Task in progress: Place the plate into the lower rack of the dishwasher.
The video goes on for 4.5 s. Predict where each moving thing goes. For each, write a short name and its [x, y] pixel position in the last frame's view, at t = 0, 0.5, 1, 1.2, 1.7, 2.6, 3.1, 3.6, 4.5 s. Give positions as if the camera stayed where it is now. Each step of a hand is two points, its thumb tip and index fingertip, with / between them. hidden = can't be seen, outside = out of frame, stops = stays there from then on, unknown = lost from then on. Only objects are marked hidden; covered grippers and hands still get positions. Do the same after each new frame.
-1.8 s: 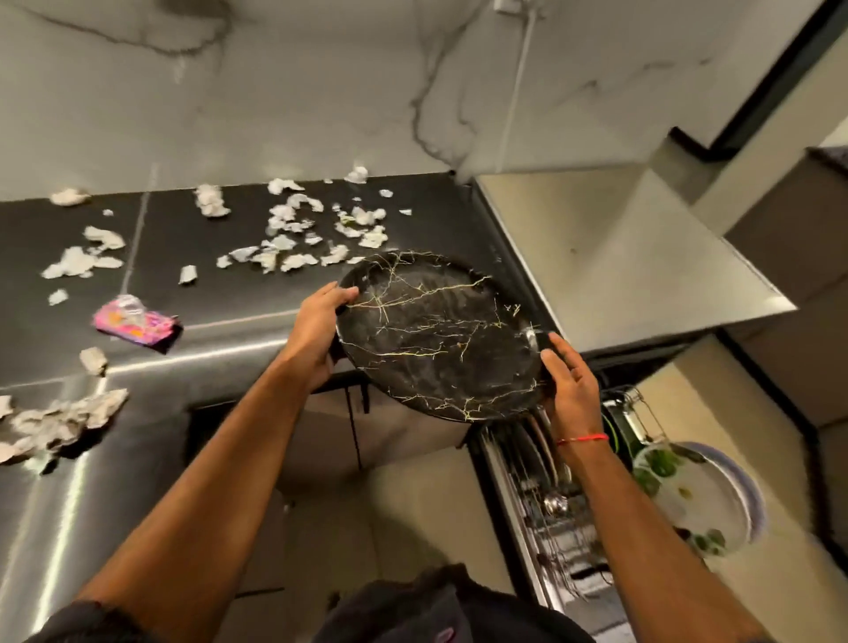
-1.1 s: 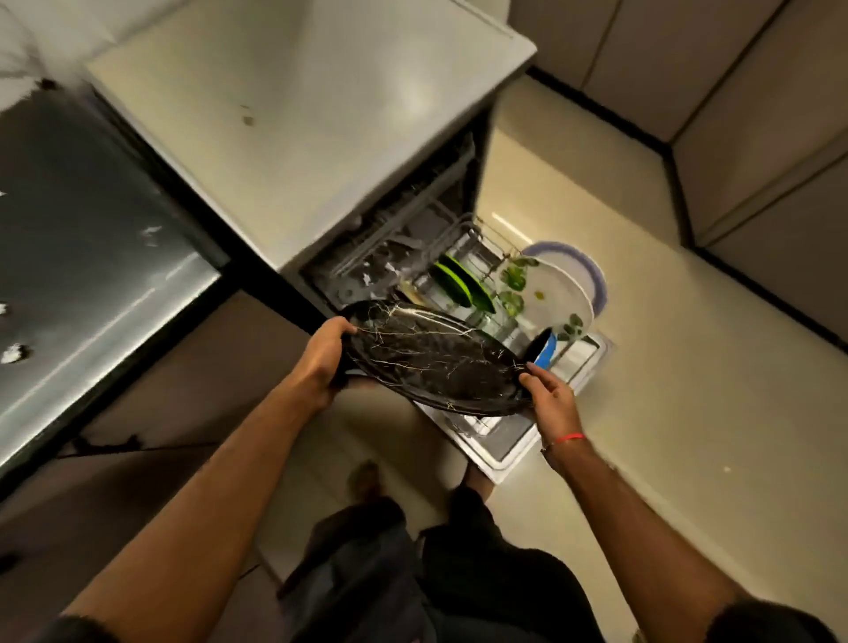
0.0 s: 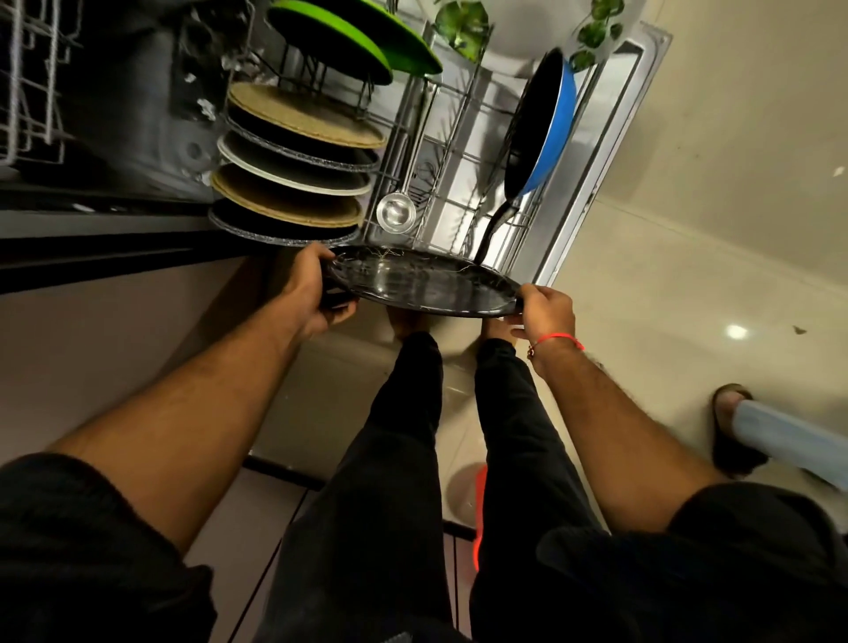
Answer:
black marbled oval plate: [421, 281] [424, 275] [415, 272] [413, 271] [408, 265] [409, 268] [411, 270] [452, 290] outside
left hand: [337, 255]/[351, 270] [349, 248]/[377, 261] [309, 217]/[331, 242] [333, 228]/[340, 237] [329, 223]/[338, 233] [302, 231]/[316, 245] [352, 242]/[340, 245] [377, 308]/[366, 270] outside
right hand: [521, 291]/[509, 291] [519, 285]/[508, 298] [503, 277]/[495, 301] [504, 264]/[493, 297] [503, 288]/[500, 297] [531, 265]/[514, 281] [494, 302]/[491, 302] [541, 271]/[535, 271] outside

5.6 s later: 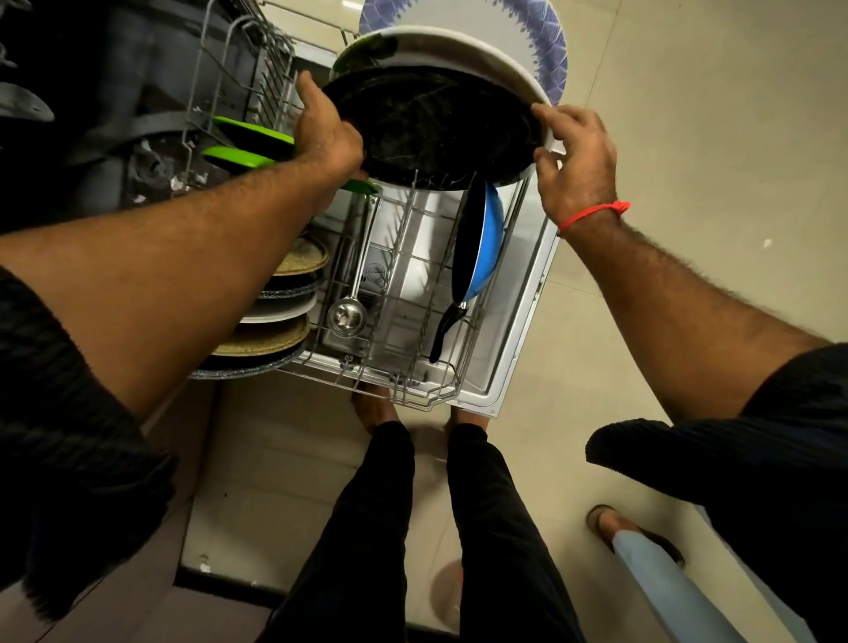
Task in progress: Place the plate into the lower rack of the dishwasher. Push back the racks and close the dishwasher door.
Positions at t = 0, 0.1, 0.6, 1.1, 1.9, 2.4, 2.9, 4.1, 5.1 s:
lower wire dishwasher rack: [374, 228] [374, 228] [374, 228] [374, 228] [374, 228] [374, 228] [374, 228] [318, 228] [189, 175]
left hand: [335, 125]/[306, 77] [337, 141]/[296, 74] [320, 193]/[311, 131] [327, 141]/[325, 58] [392, 329]/[335, 287] [433, 412]/[350, 392] [524, 349]/[457, 374] [456, 299]/[417, 340] [316, 265]/[268, 285]
right hand: [549, 159]/[540, 109] [559, 165]/[551, 112] [553, 195]/[543, 142] [547, 138]/[532, 66] [536, 255]/[543, 195] [494, 309]/[513, 231] [531, 275]/[518, 189] [472, 247]/[463, 187] [331, 198]/[306, 144]

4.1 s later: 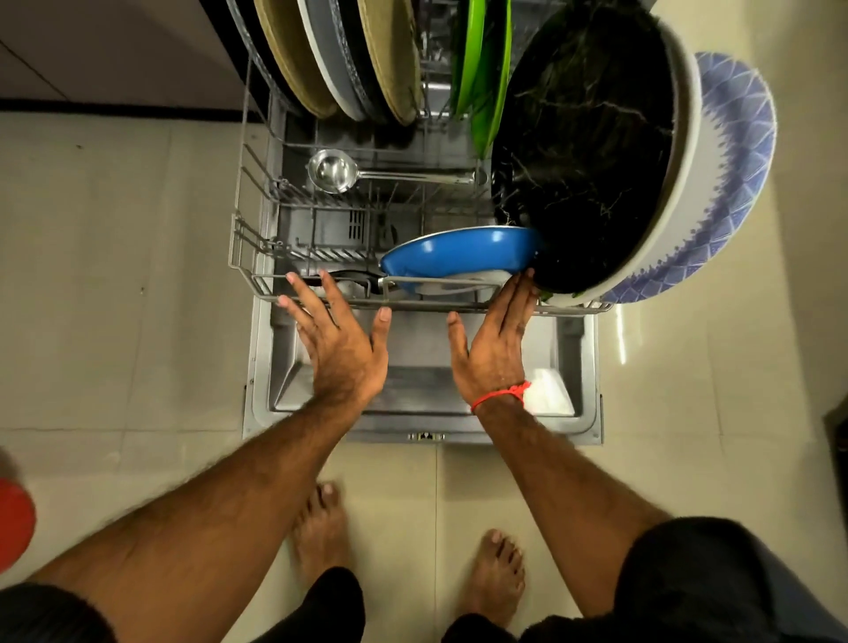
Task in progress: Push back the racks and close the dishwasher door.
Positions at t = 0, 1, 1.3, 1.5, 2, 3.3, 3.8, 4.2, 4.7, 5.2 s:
lower wire dishwasher rack: [424, 166] [442, 22] [444, 4] outside outside outside stops
silver dishwasher door: [424, 292] [424, 292] [424, 292] [424, 292] [424, 292] [424, 292] [424, 292] [424, 292] [424, 292] [436, 319]
left hand: [386, 312]/[322, 278] [383, 151]/[346, 96] [387, 133]/[343, 74] [386, 119]/[347, 47] [381, 79]/outside [383, 79]/outside [379, 231]/[351, 178] [368, 333]/[350, 279] [372, 452]/[363, 377] [365, 448]/[363, 384]
right hand: [454, 312]/[520, 278] [461, 150]/[509, 103] [463, 147]/[508, 81] [459, 131]/[509, 56] [463, 94]/[507, 9] [464, 67]/outside [455, 232]/[463, 185] [448, 309]/[461, 260] [413, 462]/[397, 396] [420, 453]/[402, 405]

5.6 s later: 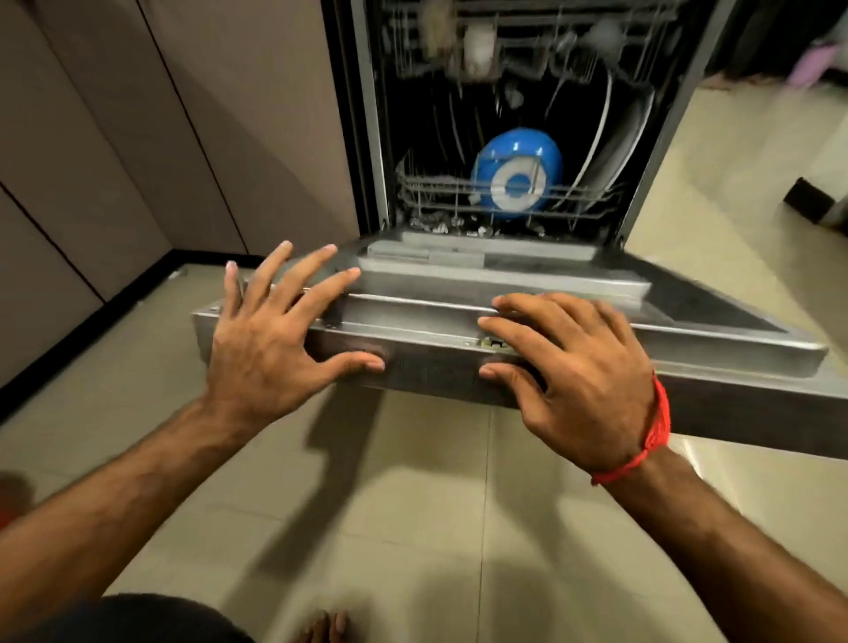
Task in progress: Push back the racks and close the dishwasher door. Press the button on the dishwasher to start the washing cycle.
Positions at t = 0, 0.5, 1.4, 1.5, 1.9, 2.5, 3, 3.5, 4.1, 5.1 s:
silver dishwasher door: [510, 305] [522, 209] [514, 119] [511, 115] [517, 113] [512, 107] [508, 97] [509, 94] [518, 56] [518, 56]
left hand: [378, 362]/[350, 276] [346, 96]/[350, 85] outside outside outside outside outside outside outside outside
right hand: [489, 362]/[489, 321] [535, 127]/[525, 103] outside outside outside outside outside outside outside outside

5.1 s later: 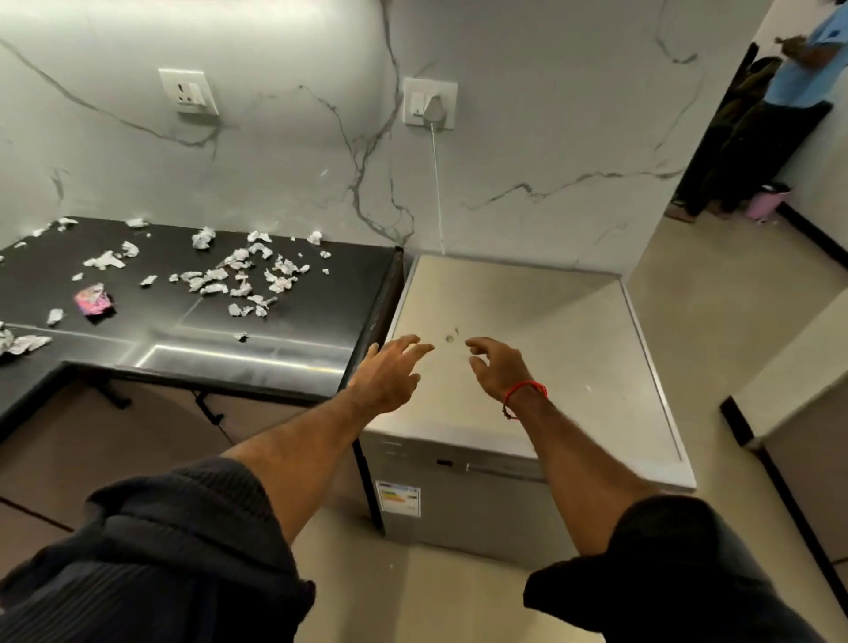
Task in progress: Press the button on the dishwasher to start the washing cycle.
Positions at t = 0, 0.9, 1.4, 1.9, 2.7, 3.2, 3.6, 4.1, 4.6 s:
left hand: [415, 371]/[427, 338] [315, 285]/[319, 253] [376, 199]/[378, 158] [400, 155]/[412, 105] [390, 184]/[385, 153] [374, 280]/[374, 249] [373, 365]/[378, 333] [369, 439]/[374, 419] [376, 459]/[375, 420]
right hand: [475, 358]/[469, 342] [367, 272]/[369, 251] [426, 198]/[433, 168] [443, 166]/[449, 138] [422, 176]/[429, 148] [418, 274]/[423, 246] [433, 355]/[435, 327] [449, 461]/[443, 426] [459, 473]/[443, 431]

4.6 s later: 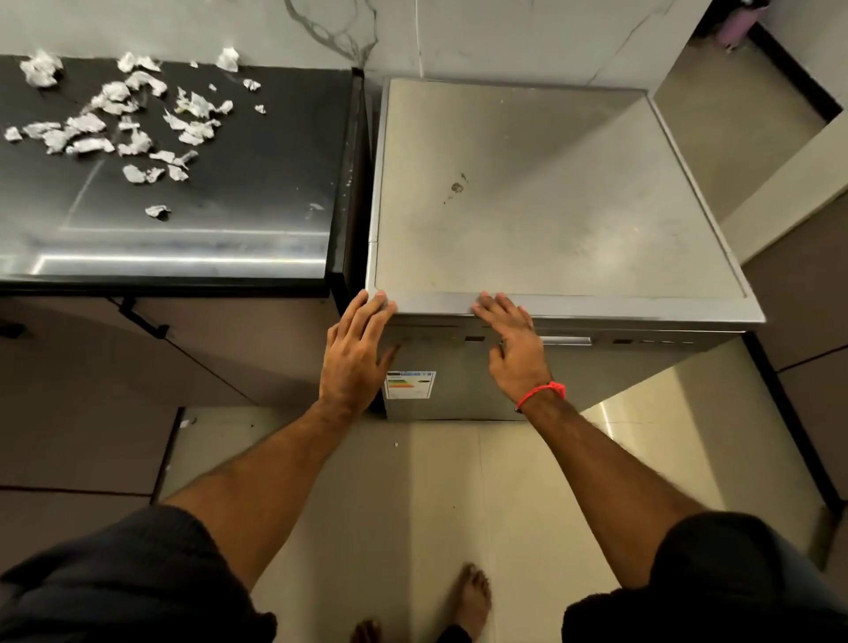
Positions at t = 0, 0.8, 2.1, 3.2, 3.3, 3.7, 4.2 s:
left hand: [395, 349]/[387, 303] [413, 333]/[386, 304] [388, 357]/[386, 306] [427, 378]/[428, 324] [466, 390]/[478, 340] [612, 418]/[631, 369] [627, 399]/[647, 343]
right hand: [506, 349]/[480, 303] [488, 340]/[479, 308] [423, 398]/[438, 346] [519, 397]/[519, 369] [551, 395]/[555, 367] [652, 402]/[689, 359] [635, 384]/[692, 345]

